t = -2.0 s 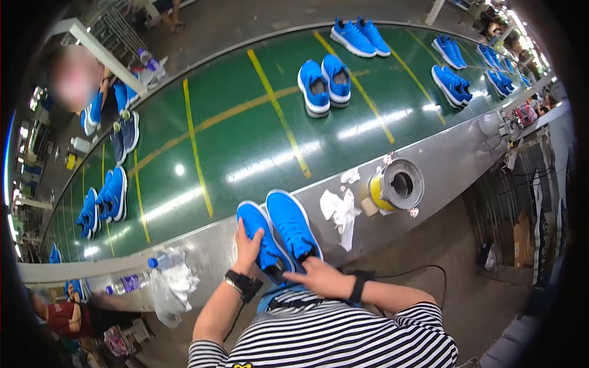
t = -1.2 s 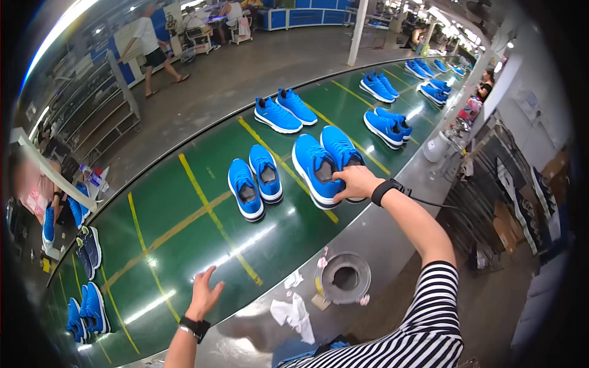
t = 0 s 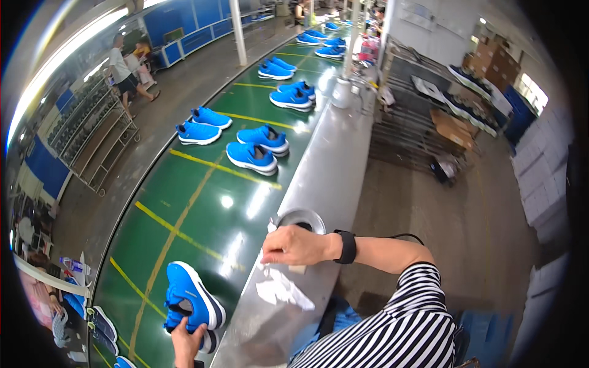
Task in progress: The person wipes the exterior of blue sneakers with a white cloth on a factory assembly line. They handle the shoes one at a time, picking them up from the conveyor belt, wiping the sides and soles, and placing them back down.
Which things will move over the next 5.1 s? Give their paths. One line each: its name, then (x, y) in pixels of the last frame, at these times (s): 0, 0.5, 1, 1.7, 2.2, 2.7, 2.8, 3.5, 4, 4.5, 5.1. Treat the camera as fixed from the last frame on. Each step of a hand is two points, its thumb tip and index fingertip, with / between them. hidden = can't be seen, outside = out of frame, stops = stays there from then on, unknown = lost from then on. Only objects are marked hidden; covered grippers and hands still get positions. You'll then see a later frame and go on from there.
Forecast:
blue sneaker with white sole: (179, 313) outside hidden hidden hidden outside outside outside outside outside outside
blue sneaker with white sole: (196, 294) outside hidden hidden hidden outside outside outside (242, 358) (245, 342) (253, 337)
left hand: (204, 327)/(189, 319) outside/(252, 366) (367, 302)/(357, 294) (401, 268)/(393, 261) (423, 257)/(417, 250) (329, 361)/(324, 355) outside outside outside outside/(250, 365) outside
right hand: (265, 261)/(271, 256) outside (364, 356)/(358, 342) (356, 318)/(351, 308) (417, 292)/(410, 284) (460, 275)/(458, 269) (438, 295)/(438, 292) (274, 366)/(264, 343) (267, 345)/(261, 340) (270, 329)/(266, 328) (277, 321)/(269, 318)

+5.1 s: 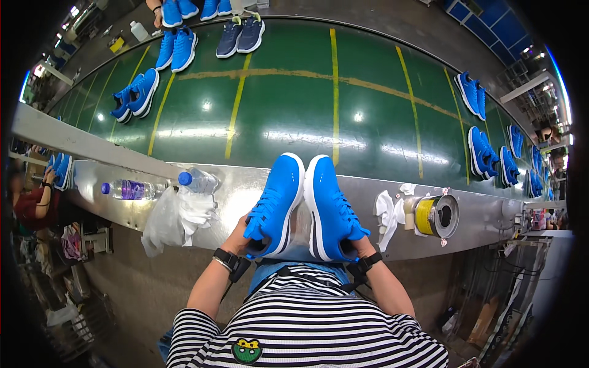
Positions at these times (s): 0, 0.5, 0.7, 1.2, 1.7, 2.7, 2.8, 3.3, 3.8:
blue sneaker with white sole: (275, 204) (273, 199) (283, 202) (280, 210) (281, 208) (277, 178) (279, 174) (289, 163) (303, 154)
blue sneaker with white sole: (329, 208) (329, 198) (320, 200) (322, 207) (323, 207) (346, 180) (345, 178) (333, 166) (367, 162)
left hand: (263, 223)/(266, 209) (267, 229)/(251, 195) (282, 231)/(262, 200) (263, 208)/(263, 201) (262, 208)/(263, 201) (258, 161)/(272, 170) (256, 159)/(273, 166) (270, 158)/(290, 155) (288, 157)/(310, 157)
right hand: (343, 222)/(338, 212) (335, 235)/(353, 202) (321, 235)/(336, 204) (343, 213)/(344, 202) (345, 205)/(335, 201) (365, 177)/(353, 174) (366, 173)/(352, 170) (353, 165)/(336, 161) (375, 170)/(352, 161)

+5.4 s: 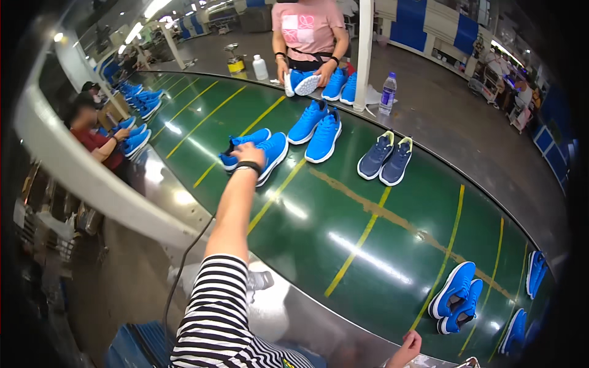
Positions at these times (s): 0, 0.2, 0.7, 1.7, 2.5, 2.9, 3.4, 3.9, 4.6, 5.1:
blue sneaker with white sole: (243, 147) (243, 148) (245, 146) (313, 243) (297, 308) (301, 312) (297, 309) stops
blue sneaker with white sole: (270, 157) (266, 160) (260, 160) (354, 256) (337, 334) (337, 344) (334, 335) (337, 337) (319, 346) (315, 343)
left hand: (263, 159)/(261, 153) (247, 181)/(244, 166) (233, 181)/(234, 170) (324, 274)/(314, 247) (279, 330)/(280, 307) (280, 324)/(291, 320) (277, 319)/(287, 312) (275, 312)/(284, 307) (331, 331)/(331, 322) (321, 329)/(319, 326)
right hand: (414, 333)/(413, 331) (396, 321)/(397, 319) (380, 315)/(378, 315) unknown

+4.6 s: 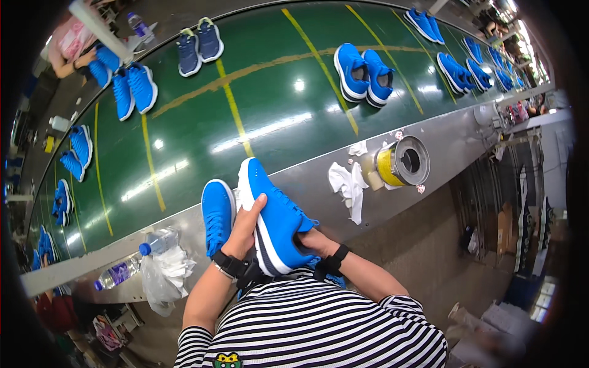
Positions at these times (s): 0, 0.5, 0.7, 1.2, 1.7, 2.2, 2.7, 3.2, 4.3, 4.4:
white wiping cloth: (341, 179) (336, 175) (330, 183) (278, 195) (284, 202) (285, 203) (376, 196) (404, 166) (291, 200) (290, 201)
left hand: (263, 197)/(263, 193) (262, 206)/(265, 207) (264, 209)/(266, 209) (272, 209)/(270, 207) (277, 211)/(271, 206) (279, 212)/(267, 209) (273, 210)/(269, 208) (266, 207)/(260, 203) (281, 209)/(270, 206) (281, 209)/(270, 206)
right hand: (286, 233)/(279, 223) (334, 181)/(334, 173) (329, 179)/(328, 176) (270, 193)/(271, 191) (277, 195)/(280, 194) (276, 195)/(281, 195) (375, 180)/(374, 178) (408, 166)/(409, 163) (281, 193)/(282, 194) (280, 193)/(282, 194)

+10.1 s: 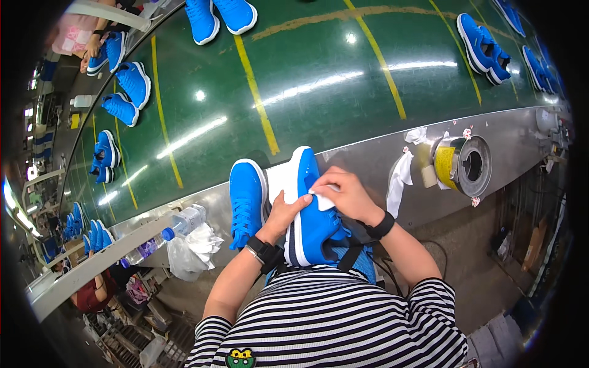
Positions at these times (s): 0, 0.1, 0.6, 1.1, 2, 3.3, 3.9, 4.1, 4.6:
blue sneaker with white sole: (311, 212) (310, 209) (309, 207) (314, 214) (323, 216) (325, 218) (326, 216) (327, 217) hidden
white wiping cloth: (323, 199) (348, 191) (380, 188) (332, 199) (336, 191) stops
left hand: (308, 196)/(300, 188) (306, 195)/(300, 188) (298, 191)/(304, 188) (309, 197)/(316, 192) (320, 202)/(321, 190) (326, 202)/(323, 188) stops
right hand: (323, 185)/(320, 184) (346, 172)/(342, 172) (380, 174)/(379, 167) (328, 189)/(327, 186) (331, 183)/(332, 180) stops

